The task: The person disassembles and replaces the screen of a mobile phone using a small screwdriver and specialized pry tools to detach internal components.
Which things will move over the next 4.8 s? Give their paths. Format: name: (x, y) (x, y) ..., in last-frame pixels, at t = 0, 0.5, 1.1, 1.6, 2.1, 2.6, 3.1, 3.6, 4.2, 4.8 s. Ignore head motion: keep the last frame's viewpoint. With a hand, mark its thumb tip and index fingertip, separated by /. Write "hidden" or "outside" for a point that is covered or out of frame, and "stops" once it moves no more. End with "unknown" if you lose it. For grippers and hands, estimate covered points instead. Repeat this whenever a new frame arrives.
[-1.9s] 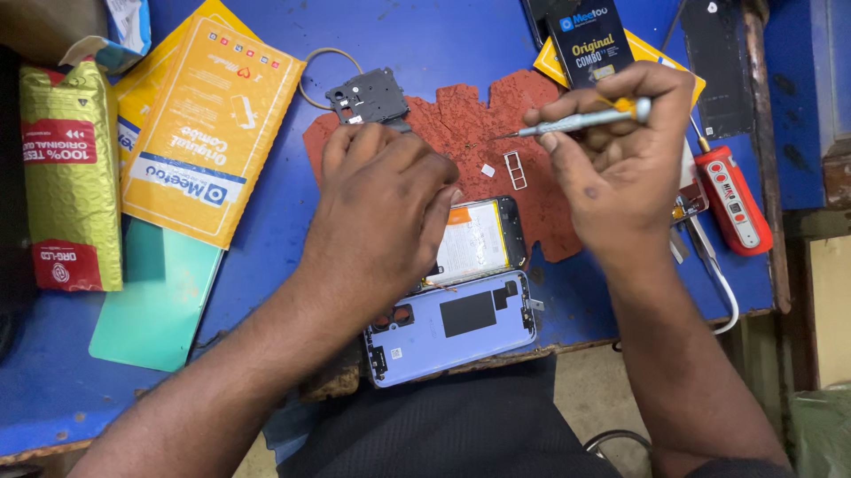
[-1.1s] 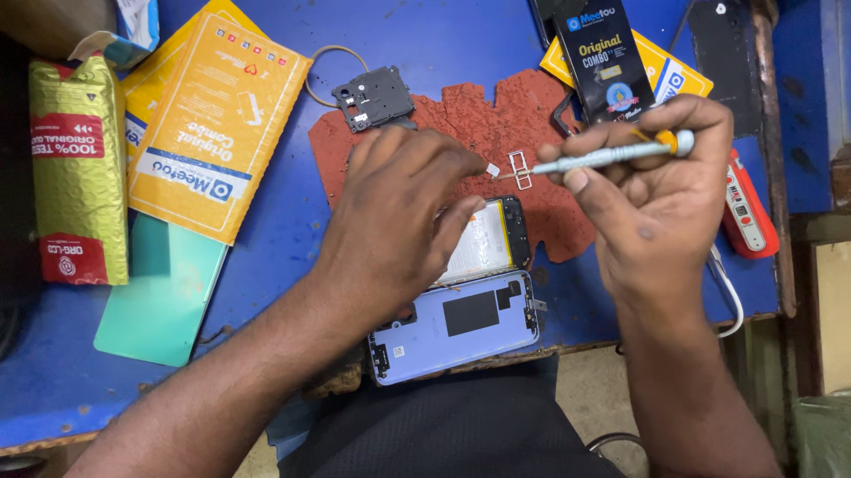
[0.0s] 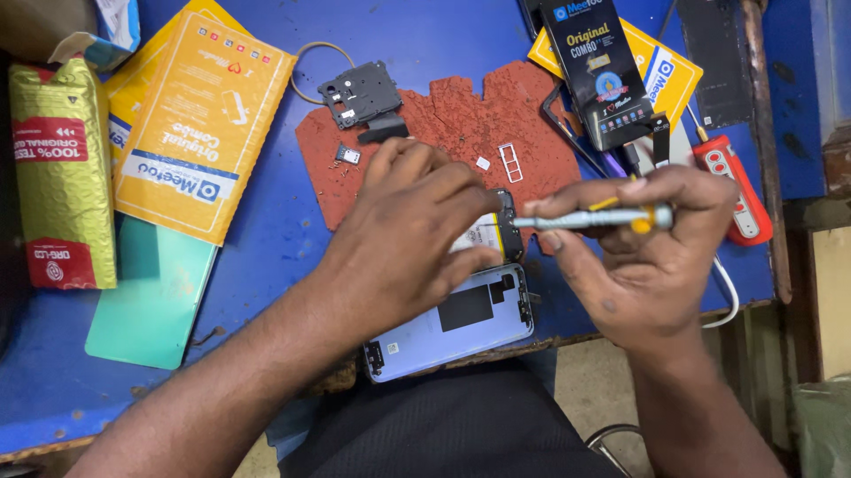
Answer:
small light-blue screwdriver: (588, 219) (586, 262) (585, 251) (581, 259) (558, 266) (578, 144) (620, 156) (605, 194) (598, 205) (579, 188)
left hand: (490, 266)/(494, 207) (472, 260)/(476, 205) (473, 261)/(478, 206) (477, 267)/(484, 208) (475, 266)/(479, 215) (473, 259)/(469, 213) (476, 219)/(472, 184) (487, 226)/(472, 207) (490, 252)/(494, 192) (470, 247)/(467, 202)
right hand: (556, 227)/(624, 194) (563, 264)/(610, 245) (543, 255)/(596, 227) (549, 273)/(590, 232) (555, 284)/(578, 260) (550, 152)/(598, 123) (582, 163)/(662, 126) (565, 200)/(652, 163) (557, 212)/(629, 185) (549, 193)/(607, 158)

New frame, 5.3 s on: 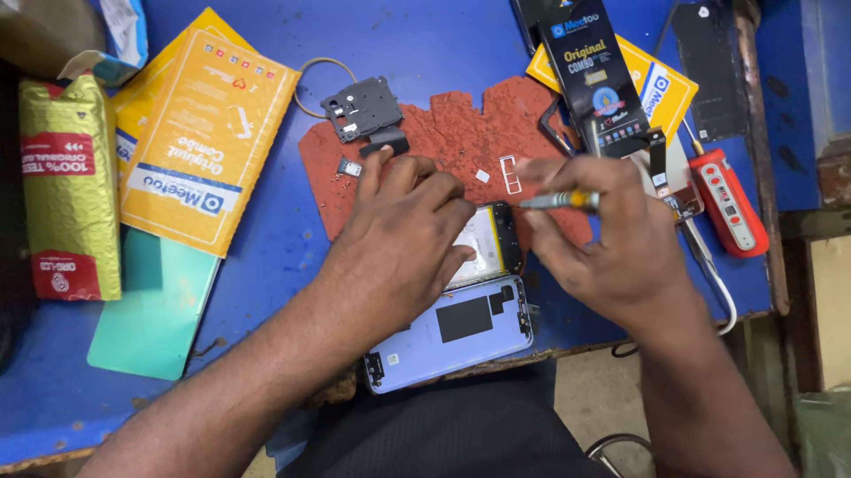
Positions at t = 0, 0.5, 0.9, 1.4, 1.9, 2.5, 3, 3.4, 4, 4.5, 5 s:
small light-blue screwdriver: (558, 200) (559, 202) (563, 192) (578, 170) (537, 136) (568, 170) (567, 178) (532, 173) (513, 188) (455, 241) (449, 241)
smartphone body with screen: (472, 242) (474, 243) (472, 241) (472, 239) (433, 255) stops
left hand: (466, 260)/(466, 213) (468, 259)/(468, 214) (466, 261)/(468, 211) (468, 258)/(464, 213) (422, 169)/(416, 147) (452, 209)/(440, 190) (455, 207)/(443, 193) (410, 158)/(401, 150) (323, 115)/(321, 108) (310, 104)/(302, 111) (305, 104)/(305, 113)
right hand: (528, 216)/(565, 183) (537, 213)/(564, 186) (533, 201)/(572, 165) (542, 178)/(582, 130) (514, 145)/(556, 116) (536, 174)/(616, 146) (531, 177)/(615, 159) (509, 188)/(559, 148) (487, 199)/(540, 157) (437, 260)/(464, 215) (434, 258)/(456, 214)

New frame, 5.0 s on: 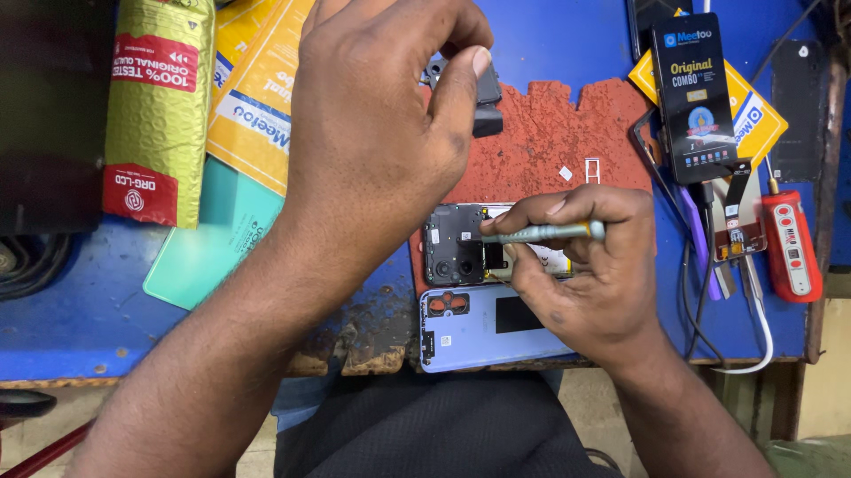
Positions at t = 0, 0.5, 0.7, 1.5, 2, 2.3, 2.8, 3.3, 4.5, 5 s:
small light-blue screwdriver: (543, 234) (542, 233) (526, 243) (501, 230) (484, 237) (512, 257) (716, 197) (665, 238) (672, 232) (672, 232)
lavender phone back cover: (496, 328) (496, 328) (496, 328) (496, 328) (493, 323) (497, 322) (520, 311) (507, 243) (511, 308) (511, 307)
left hand: (468, 57)/(469, 67) (466, 60)/(470, 64) (469, 62)/(473, 66) (305, 68)/(311, 84) (407, 393)/(431, 354) (406, 394)/(429, 355) (450, 352)/(440, 334) (447, 222)/(430, 211) (447, 348)/(452, 326) (449, 353)/(455, 328)
right hand: (515, 247)/(564, 208) (516, 249)/(564, 210) (491, 248)/(542, 219) (474, 248)/(506, 207) (466, 262)/(483, 231) (482, 265)/(480, 236) (716, 201)/(768, 187) (651, 246)/(668, 235) (593, 305)/(625, 301) (600, 303)/(626, 300)

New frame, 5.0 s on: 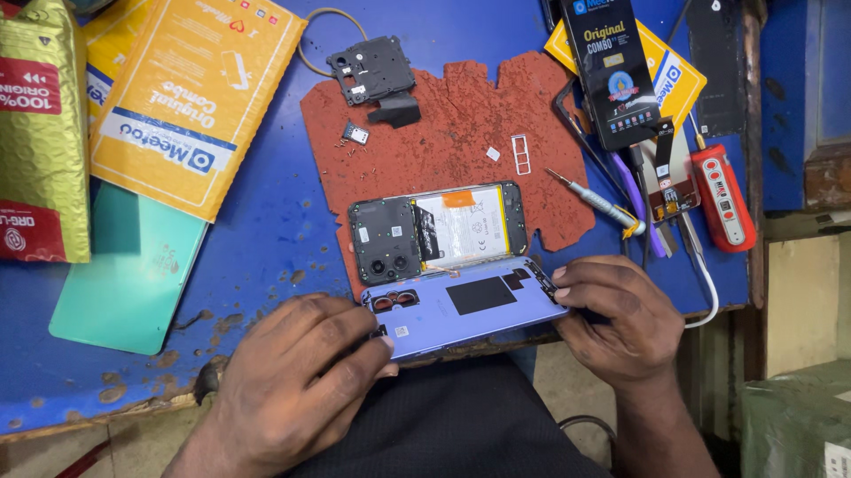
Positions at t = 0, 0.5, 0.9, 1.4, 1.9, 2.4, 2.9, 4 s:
lavender phone back cover: (464, 309) (472, 266) (440, 245) (432, 240) (435, 243) (444, 235) (427, 225) (472, 253)
smartphone body with screen: (437, 232) (437, 232) (430, 268) (416, 259) (427, 273) (438, 275) (416, 275) (462, 353)
left hand: (388, 370)/(385, 344) (383, 305)/(379, 262) (376, 266)/(354, 206) (372, 268)/(359, 206) (379, 273)/(357, 204) (388, 264)/(405, 218) (387, 244)/(408, 193) (416, 309)/(428, 290)
right hand: (549, 293)/(569, 287) (547, 257)/(574, 231) (479, 294)/(469, 230) (472, 289)/(446, 239) (469, 302)/(444, 237) (487, 259)/(468, 216) (453, 240)/(458, 212) (493, 303)/(524, 250)

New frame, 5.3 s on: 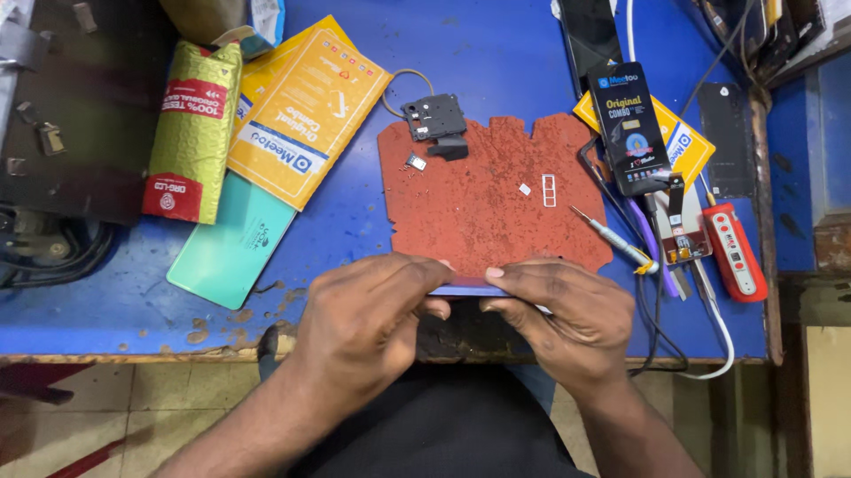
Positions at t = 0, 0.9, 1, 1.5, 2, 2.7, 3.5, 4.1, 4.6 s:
lavender phone back cover: (471, 289) (511, 305) (509, 304) (513, 276) (478, 285) (436, 258) hidden hidden hidden
smartphone body with screen: (471, 295) (511, 309) (508, 308) (512, 279) (481, 294) (454, 292) (442, 256) (453, 261) (467, 269)
left hand: (422, 298)/(447, 268) (455, 302)/(495, 265) (447, 304)/(487, 269) (456, 281)/(475, 253) (447, 303)/(452, 265) (447, 276)/(446, 255) (423, 233)/(417, 190) (413, 239)/(414, 190) (406, 267)/(408, 226)
right hand: (485, 303)/(498, 275) (518, 325)/(539, 293) (509, 320)/(532, 286) (536, 281)/(553, 267) (536, 309)/(551, 284) (458, 318)/(477, 251) (455, 317)/(490, 231) (496, 301)/(497, 248) (572, 202)/(575, 180)

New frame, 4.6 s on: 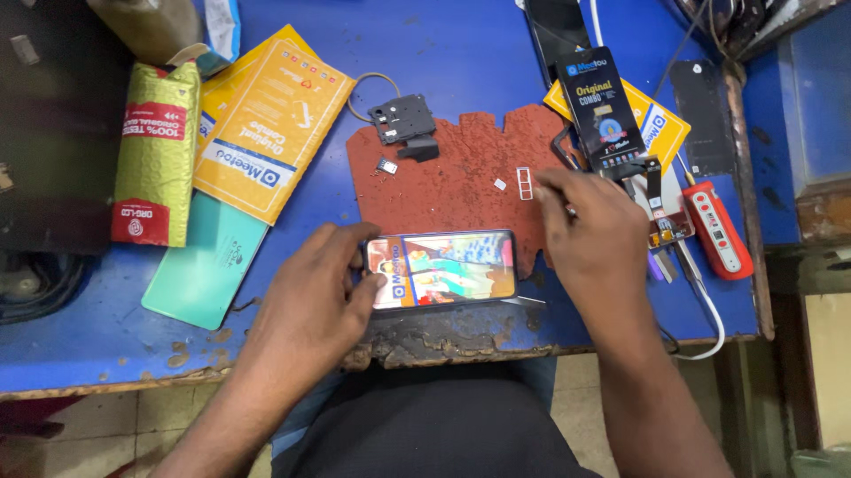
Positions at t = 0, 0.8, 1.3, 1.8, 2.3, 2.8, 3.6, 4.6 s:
smartphone body with screen: (440, 270) (462, 275) (462, 275) (462, 275) (462, 275) (462, 275) (462, 275) (453, 269)
white SIM tray: (524, 183) (574, 182) (575, 199) (526, 215) (501, 224) (490, 225) (480, 241) (555, 246)
small white SIM card: (500, 183) hidden hidden hidden hidden (469, 225) (473, 234) (537, 244)
left hand: (376, 274)/(374, 232) (505, 189)/(508, 185) (525, 179)/(533, 160) (487, 228)/(484, 218) (461, 230)/(466, 218) (461, 224)/(461, 216) (467, 237)/(460, 226) (439, 290)/(446, 215)
right hand: (541, 192)/(541, 171) (565, 186)/(561, 176) (583, 204)/(586, 194) (543, 228)/(549, 212) (519, 238)/(524, 220) (504, 239)/(513, 220) (493, 253)/(496, 233) (538, 249)/(555, 234)

